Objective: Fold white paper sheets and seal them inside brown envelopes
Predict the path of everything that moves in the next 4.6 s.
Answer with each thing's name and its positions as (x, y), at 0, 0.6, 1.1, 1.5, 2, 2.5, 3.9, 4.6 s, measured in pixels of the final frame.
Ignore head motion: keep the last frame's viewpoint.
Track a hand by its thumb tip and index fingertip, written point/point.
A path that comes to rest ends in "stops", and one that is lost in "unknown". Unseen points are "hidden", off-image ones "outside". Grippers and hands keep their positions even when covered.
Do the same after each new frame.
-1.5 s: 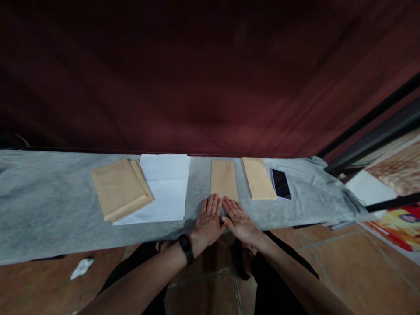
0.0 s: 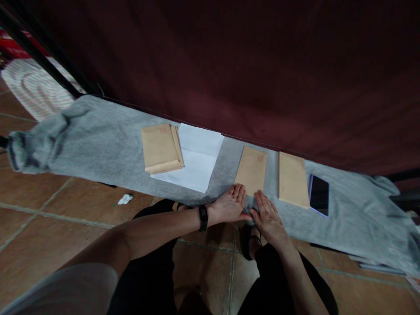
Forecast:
brown paper envelope: (251, 171) (254, 168) (255, 169) (255, 168) (253, 169) (255, 168) (258, 165) (260, 165)
left hand: (251, 219)/(246, 192) (247, 211)/(244, 191) (248, 191)/(252, 183) (259, 177)/(263, 171) (265, 164)/(268, 157) (246, 193)/(251, 181) (245, 181)/(246, 167) (244, 180)/(246, 169)
right hand: (252, 212)/(256, 194) (248, 205)/(249, 191) (255, 191)/(250, 189) (258, 191)/(256, 182) (256, 189)/(256, 182) (258, 190)/(265, 181) (260, 186)/(260, 176) (247, 198)/(252, 183)

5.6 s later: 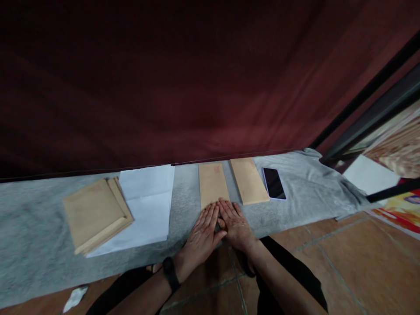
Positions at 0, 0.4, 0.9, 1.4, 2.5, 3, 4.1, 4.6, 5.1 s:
brown paper envelope: (213, 186) (212, 185) (213, 186) (212, 186) (212, 186) (212, 187) (219, 173) (212, 183) (212, 186)
left hand: (224, 233)/(220, 209) (221, 232)/(216, 212) (217, 227)/(209, 210) (217, 228)/(218, 211) (216, 227)/(217, 211) (211, 225)/(208, 209) (212, 205)/(211, 197) (210, 208)/(209, 205) (203, 210)/(201, 195)
right hand: (219, 221)/(217, 204) (220, 221)/(217, 204) (221, 223)/(218, 208) (221, 222)/(218, 208) (219, 223)/(216, 209) (224, 220)/(222, 208) (225, 196)/(224, 204) (217, 209)/(214, 214) (219, 217)/(216, 204)

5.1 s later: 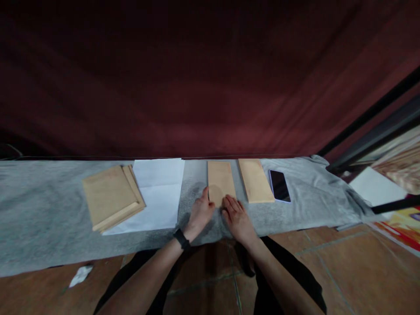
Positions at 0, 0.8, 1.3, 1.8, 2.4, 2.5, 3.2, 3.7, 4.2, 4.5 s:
left hand: (211, 204)/(209, 189) (233, 228)/(231, 207) (236, 231)/(232, 207) (236, 232)/(231, 209) (227, 211)/(230, 201) (225, 207)/(228, 202) (215, 198)/(214, 190) (212, 205)/(210, 192) (215, 213)/(221, 203) (221, 224)/(225, 210)
right hand: (225, 211)/(223, 199) (232, 218)/(233, 202) (228, 217)/(226, 203) (235, 215)/(231, 205) (238, 205)/(236, 199) (237, 204)/(236, 198) (232, 202)/(236, 198) (234, 209)/(231, 204) (223, 223)/(219, 211) (228, 223)/(223, 212)

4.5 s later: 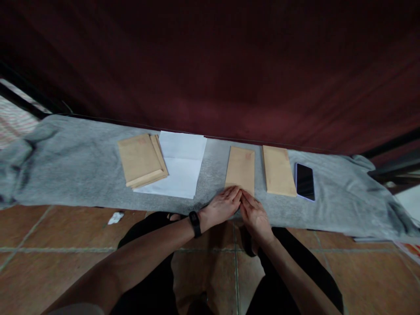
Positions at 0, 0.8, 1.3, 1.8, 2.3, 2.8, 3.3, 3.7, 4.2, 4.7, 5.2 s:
left hand: (236, 205)/(242, 193) (242, 210)/(236, 190) (237, 206)/(232, 188) (239, 208)/(239, 192) (239, 211)/(237, 192) (238, 210)/(238, 193) (239, 211)/(237, 193) (239, 211)/(237, 193) (239, 211)/(237, 194) (234, 203)/(236, 192) (236, 196)/(234, 184)

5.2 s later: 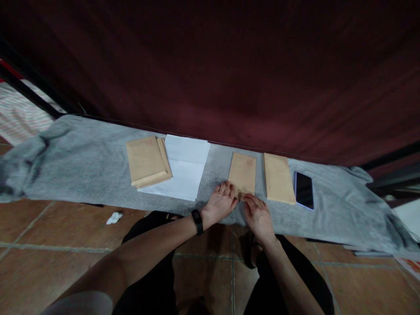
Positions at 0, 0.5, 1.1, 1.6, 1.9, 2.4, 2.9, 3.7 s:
left hand: (237, 201)/(235, 189) (237, 196)/(234, 186) (232, 192)/(234, 174) (234, 191)/(237, 177) (241, 204)/(248, 194) (238, 206)/(243, 195) (237, 203)/(243, 194) (233, 196)/(240, 188)
right hand: (246, 205)/(241, 200) (246, 203)/(242, 200) (245, 202)/(241, 197) (246, 201)/(240, 189) (246, 202)/(241, 193) (247, 202)/(243, 192) (247, 202)/(243, 192) (255, 202)/(248, 190)

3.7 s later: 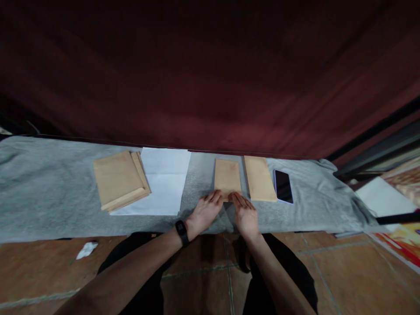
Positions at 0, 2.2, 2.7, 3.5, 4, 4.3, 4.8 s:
left hand: (216, 203)/(223, 195) (218, 196)/(219, 185) (235, 219)/(235, 202) (237, 224)/(236, 202) (235, 225)/(235, 204) (238, 225)/(236, 204) (238, 227)/(236, 203)
right hand: (239, 206)/(231, 195) (237, 198)/(239, 191) (239, 198)/(239, 192) (240, 202)/(241, 196) (223, 202)/(220, 193) (221, 185)/(221, 177) (221, 168)/(225, 160)

